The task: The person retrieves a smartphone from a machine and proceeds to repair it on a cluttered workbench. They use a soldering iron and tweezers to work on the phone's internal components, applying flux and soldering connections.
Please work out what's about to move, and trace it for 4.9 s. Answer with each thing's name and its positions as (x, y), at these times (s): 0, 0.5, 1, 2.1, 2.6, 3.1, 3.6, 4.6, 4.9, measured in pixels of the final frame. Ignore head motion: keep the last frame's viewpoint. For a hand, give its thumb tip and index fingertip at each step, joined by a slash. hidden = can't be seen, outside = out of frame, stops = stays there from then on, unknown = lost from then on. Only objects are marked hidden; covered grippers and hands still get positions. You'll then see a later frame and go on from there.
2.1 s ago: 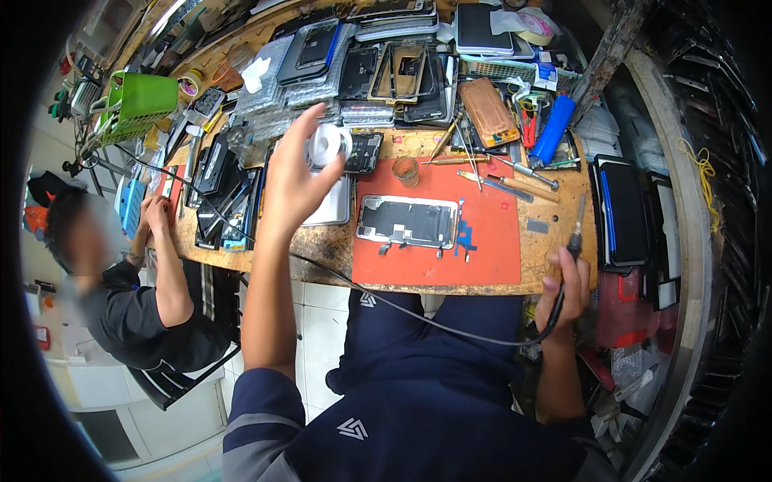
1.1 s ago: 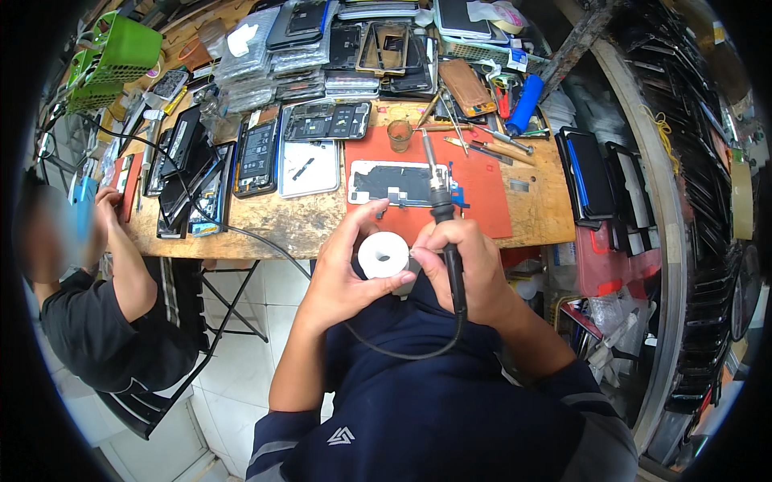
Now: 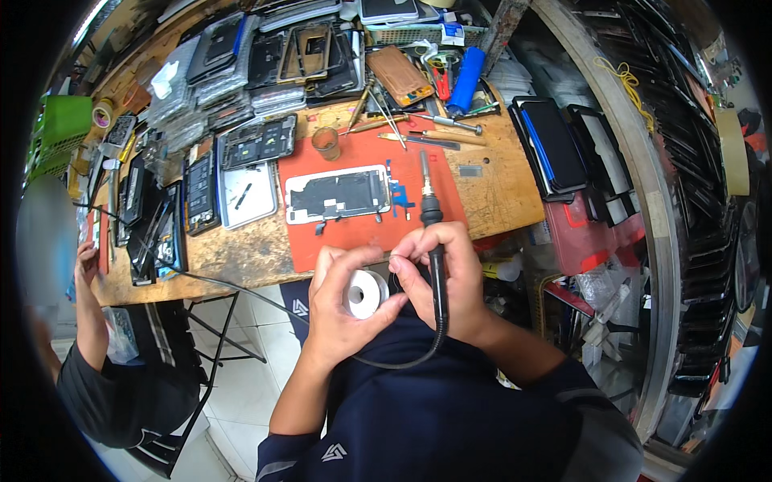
white solder wire spool: (365, 294) (365, 292) (379, 290) (379, 274) (380, 272) (380, 271) (374, 274) stops
black-handled soldering iron: (432, 214) (490, 196) (455, 210) (463, 249) (462, 249) (460, 246) (451, 248) stops
left hand: (393, 295)/(374, 252) (384, 272)/(379, 266) (400, 271)/(398, 262) (388, 256)/(389, 242) (388, 256)/(389, 242) (388, 251)/(387, 239) (382, 251)/(382, 241) stops
right hand: (395, 263)/(415, 245) (452, 243)/(473, 224) (429, 256)/(446, 240) (470, 266)/(470, 247) (473, 265)/(467, 248) (472, 266)/(465, 248) (465, 265)/(460, 252) stops

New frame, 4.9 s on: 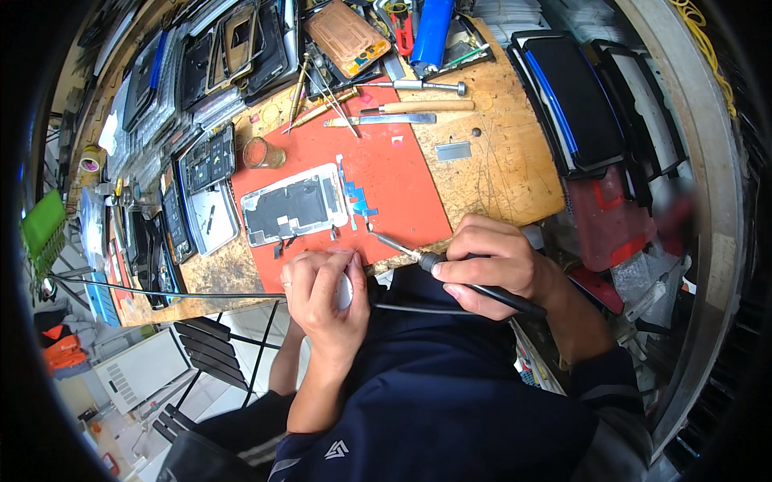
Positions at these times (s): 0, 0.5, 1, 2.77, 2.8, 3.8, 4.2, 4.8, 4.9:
white solder wire spool: (344, 290) (345, 291) (343, 301) (346, 304) (346, 304) (325, 317) (218, 272) (260, 80) (303, 60)
black-handled soldering iron: (432, 263) (433, 260) (432, 254) (431, 261) (431, 261) (480, 224) (514, 120) (505, 117) (505, 117)
left hand: (353, 261)/(349, 253) (356, 262)/(351, 253) (354, 270)/(349, 261) (357, 273)/(352, 265) (357, 273)/(352, 265) (332, 288)/(325, 280) (230, 264)/(218, 229) (278, 86)/(262, 47) (320, 75)/(309, 29)
right hand: (451, 282)/(441, 273) (451, 282)/(442, 272) (451, 278)/(441, 268) (451, 281)/(441, 271) (452, 280)/(441, 271) (478, 241)/(486, 222) (514, 151)/(505, 111) (532, 168)/(521, 129) (529, 176)/(522, 140)

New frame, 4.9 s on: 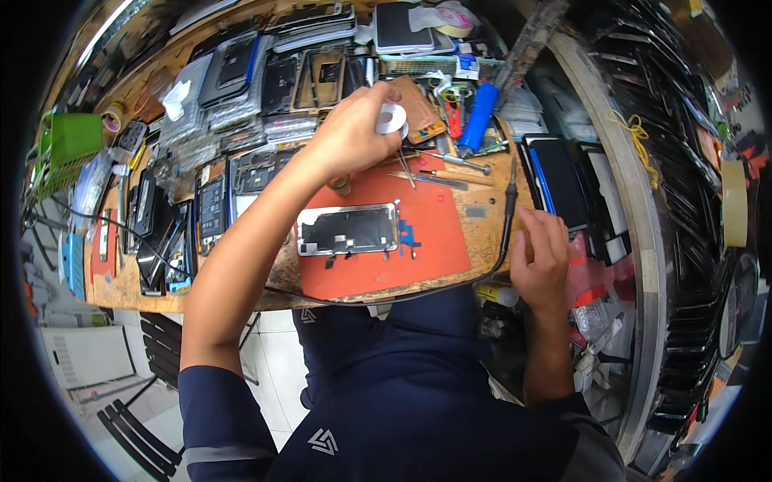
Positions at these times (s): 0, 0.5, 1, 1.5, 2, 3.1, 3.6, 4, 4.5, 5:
white solder wire spool: (391, 119) (401, 80) (406, 90) stops
phone screen assembly with flex cables: (347, 230) (347, 230) (347, 230) (347, 230) (347, 230) (351, 231) (322, 237) (327, 239) (345, 205) (365, 233)
small glass cup of brown flux: (340, 186) (340, 186) (340, 186) (343, 177) (326, 150) stops
left hand: (394, 134)/(394, 95) (404, 92)/(392, 49) unknown
right hand: (523, 234)/(523, 209) (521, 238)/(521, 217) (465, 236)/(460, 217) (339, 195)/(348, 137) (349, 160)/(354, 118) (366, 218)/(366, 218) (353, 242)/(347, 243) (355, 255)/(348, 250) (366, 215)/(357, 208) (383, 233)/(378, 226)

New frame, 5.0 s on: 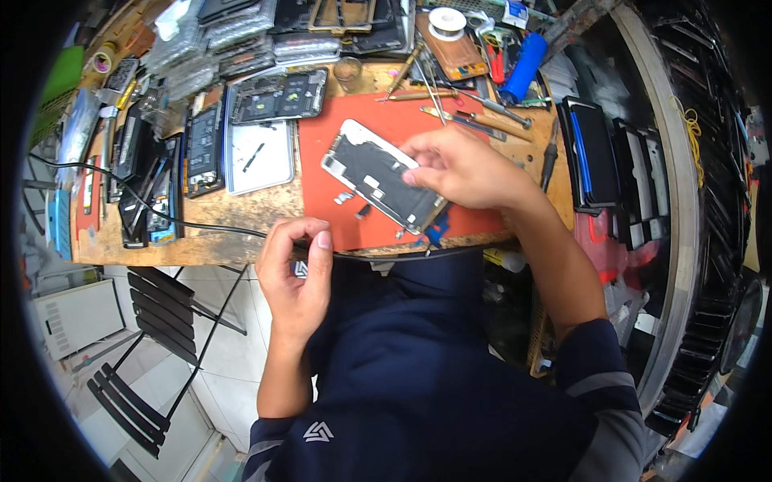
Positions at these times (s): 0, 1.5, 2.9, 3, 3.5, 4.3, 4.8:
left hand: (320, 234)/(319, 232) (404, 234)/(408, 214) (390, 241)/(408, 217) (390, 241)/(408, 217) (391, 240)/(407, 218) (377, 272)/(379, 223) (368, 270)/(373, 231)
right hand: (406, 178)/(399, 169) (463, 190)/(433, 152) (471, 266)/(453, 226) (474, 271)/(457, 231) (486, 290)/(479, 250) (440, 188)/(432, 146) (407, 187)/(422, 201)

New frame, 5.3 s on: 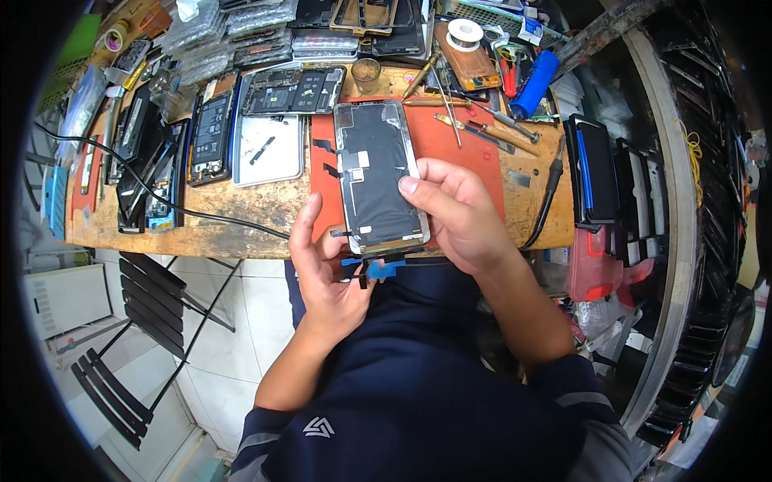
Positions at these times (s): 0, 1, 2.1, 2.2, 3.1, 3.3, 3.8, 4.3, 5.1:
left hand: (372, 259)/(304, 198) (373, 256)/(299, 189) (370, 274)/(330, 206) (365, 277)/(332, 206) (339, 242)/(332, 221) (337, 241)/(330, 224) (252, 214)/(227, 182) (346, 184)/(345, 166) (326, 183)/(320, 172)
right hand: (404, 181)/(389, 185) (393, 195)/(383, 199) (387, 258)/(383, 205) (389, 254)/(386, 204) (384, 257)/(388, 217) (392, 248)/(393, 211) (448, 187)/(427, 165) (467, 161)/(464, 139) (468, 173)/(474, 168)

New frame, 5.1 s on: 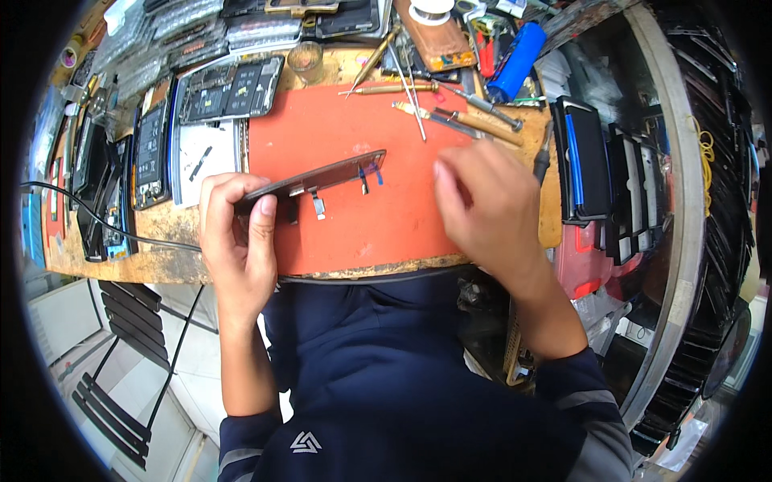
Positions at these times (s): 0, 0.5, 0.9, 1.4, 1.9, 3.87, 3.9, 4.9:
phone screen assembly with flex cables: (314, 177) (322, 178) (321, 185) (329, 185) (316, 175) (296, 169) stops
clear glass dispenser bottle: (108, 109) (108, 109) (112, 107) (89, 105) (299, 117) (291, 124) stops
metal tweezers: (410, 94) (410, 94) hidden hidden hidden outside outside outside
left hand: (268, 196)/(260, 185) (285, 190)/(285, 177) (305, 193)/(299, 177) (296, 191)/(296, 181) (284, 181)/(275, 171) (283, 267)/(276, 257) (283, 267)/(276, 256) (504, 114)/(511, 98)
right hand: (435, 172)/(443, 165) outside (124, 114)/(140, 85) (105, 113)/(128, 68) (326, 153)/(325, 89) (506, 1)/(512, 5) outside outside

